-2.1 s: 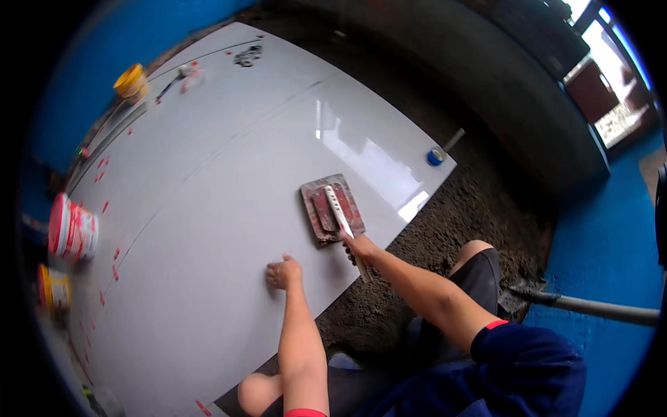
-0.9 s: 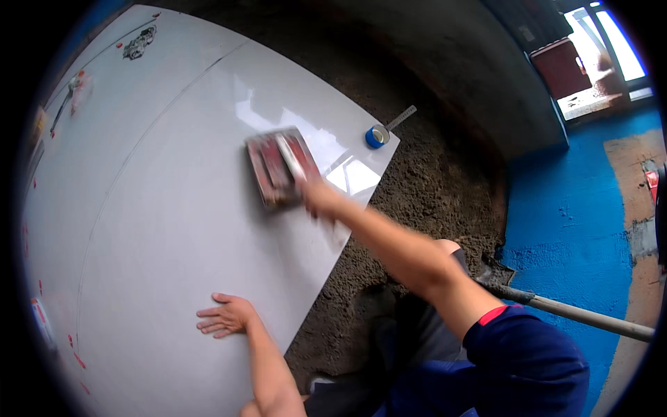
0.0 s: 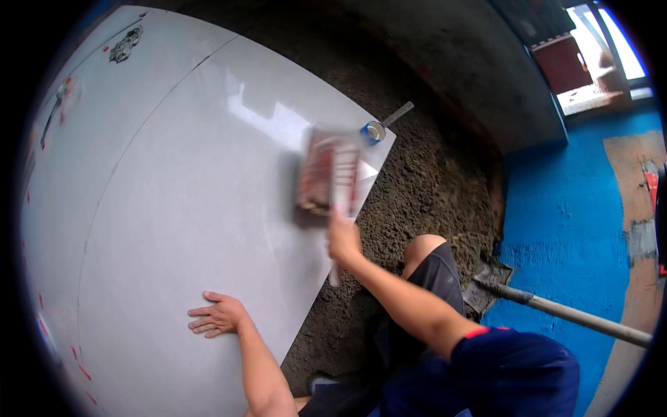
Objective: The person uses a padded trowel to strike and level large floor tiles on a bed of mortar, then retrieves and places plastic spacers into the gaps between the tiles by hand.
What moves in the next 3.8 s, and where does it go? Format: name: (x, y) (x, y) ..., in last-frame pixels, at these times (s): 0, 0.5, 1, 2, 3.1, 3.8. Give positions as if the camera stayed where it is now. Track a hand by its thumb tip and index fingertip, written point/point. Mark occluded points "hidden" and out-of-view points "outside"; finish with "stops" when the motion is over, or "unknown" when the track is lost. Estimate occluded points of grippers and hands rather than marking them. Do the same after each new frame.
red padded trowel with white handle: (330, 173) (345, 153) (326, 167) (273, 222) (281, 216) (258, 292)
right hand: (336, 203)/(334, 216) (351, 189)/(343, 210) (338, 200)/(335, 223) (298, 231)/(312, 250) (339, 219)/(338, 222) (291, 272)/(308, 258)

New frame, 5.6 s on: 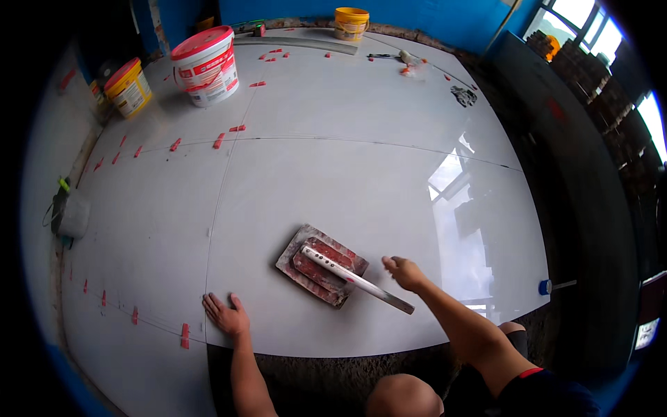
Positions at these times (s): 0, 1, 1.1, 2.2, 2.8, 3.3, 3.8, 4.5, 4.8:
left hand: (230, 296)/(208, 295) (305, 321)/(280, 312) (304, 319)/(278, 311) outside outside unknown
right hand: (387, 260)/(392, 271) (434, 290)/(451, 275) (434, 290)/(450, 275) unknown

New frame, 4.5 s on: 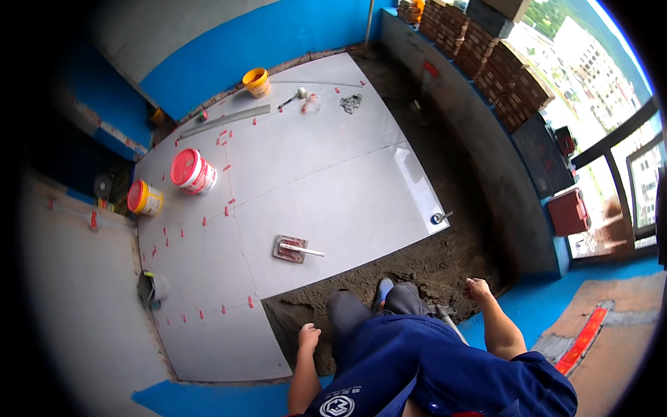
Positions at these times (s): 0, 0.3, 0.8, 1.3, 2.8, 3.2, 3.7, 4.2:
left hand: (319, 331)/(313, 324) (298, 329)/(294, 324) (283, 336)/(282, 333) (282, 340)/(279, 329) (261, 217)/(264, 223) (236, 149)/(235, 150) (236, 153)/(238, 155) (255, 106)/(254, 109)
right hand: (467, 279)/(465, 282) (432, 301)/(430, 305) (428, 308)/(426, 312) (414, 300)/(414, 306) (392, 115)/(394, 120) (361, 133)/(363, 139) (325, 45)/(326, 50) (326, 85)/(324, 85)

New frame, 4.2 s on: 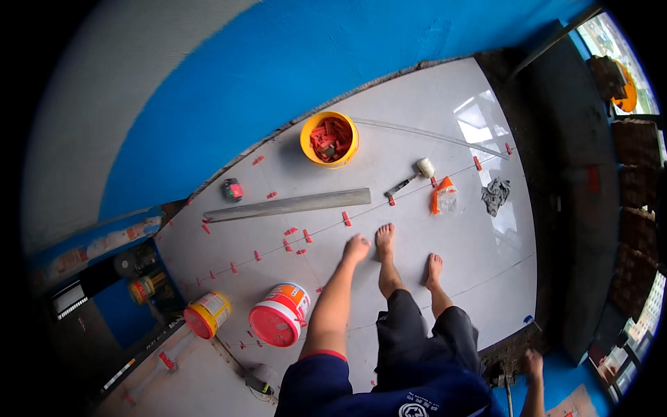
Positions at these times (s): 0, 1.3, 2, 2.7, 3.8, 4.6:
open yellow bucket of red wedges: (329, 140) (429, 215) (481, 278) (480, 257) stops
left hand: (366, 242)/(362, 239) (396, 224)/(395, 223) (467, 285)/(465, 281) (472, 287)/(463, 287) (477, 280)/(475, 278) (481, 257)/(481, 254)
right hand: (525, 352)/(524, 361) (425, 371)/(423, 368) (471, 391)/(469, 389) (508, 344)/(504, 344) (531, 257)/(536, 252) (534, 246)/(532, 244)

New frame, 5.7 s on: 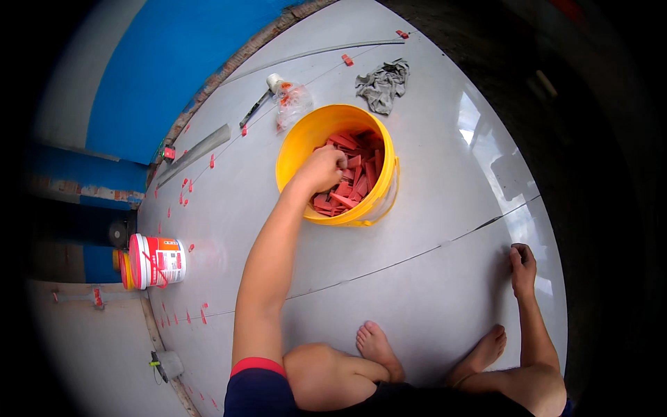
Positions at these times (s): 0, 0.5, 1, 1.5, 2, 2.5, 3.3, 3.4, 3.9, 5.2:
red plastic wedge spacer: hidden hidden hidden (480, 264) (515, 231) (526, 205) stops
red plastic wedge spacer: hidden hidden hidden (473, 262) (454, 271) (411, 303) (403, 312) (403, 312) (401, 316) (446, 245)
left hand: (339, 169)/(341, 165) (344, 145)/(349, 138) (328, 131)/(325, 117) (469, 270)/(473, 261) (449, 279)/(447, 280) (404, 312)/(399, 302) (388, 251)/(396, 225) (389, 248)/(397, 223) (388, 256)/(390, 241) (442, 271)/(433, 243)
right hand: (514, 249)/(511, 250) (492, 259)/(489, 261) (487, 265)/(484, 268) (475, 260)/(454, 262) (514, 241)/(515, 239) (528, 211)/(533, 213) (526, 202)/(529, 228) (526, 204)/(525, 228) (412, 323)/(410, 318) (448, 265)/(448, 250)

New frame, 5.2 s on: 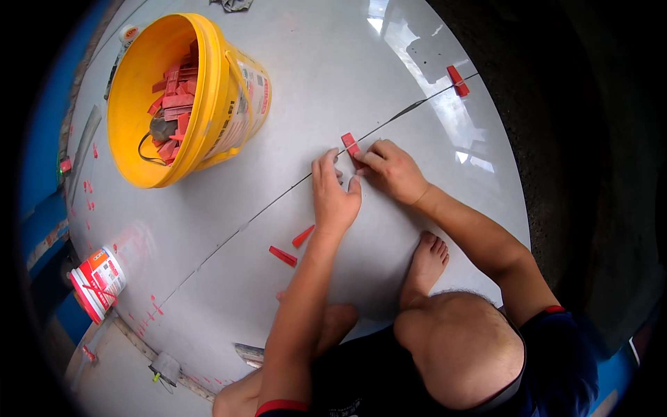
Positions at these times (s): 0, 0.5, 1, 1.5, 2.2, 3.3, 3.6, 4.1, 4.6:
red plastic wedge spacer: (303, 236) (303, 236) (303, 236) (289, 230) (287, 234) (258, 222) (259, 217) (254, 212) (252, 217)
left hand: (358, 182)/(337, 149) (360, 168)/(354, 147) (305, 169)/(298, 153) (290, 297)/(295, 278) (226, 225)/(219, 223) (259, 236)/(253, 219) (269, 236)/(254, 216) (265, 230)/(256, 217) (255, 244)/(239, 234)
right hand: (364, 173)/(358, 154) (366, 162)/(367, 151) (338, 194)/(330, 178) (312, 228)/(286, 224) (283, 240)/(286, 226) (266, 234)/(261, 218) (274, 229)/(260, 212) (271, 226)/(264, 216) (151, 95)/(161, 77)

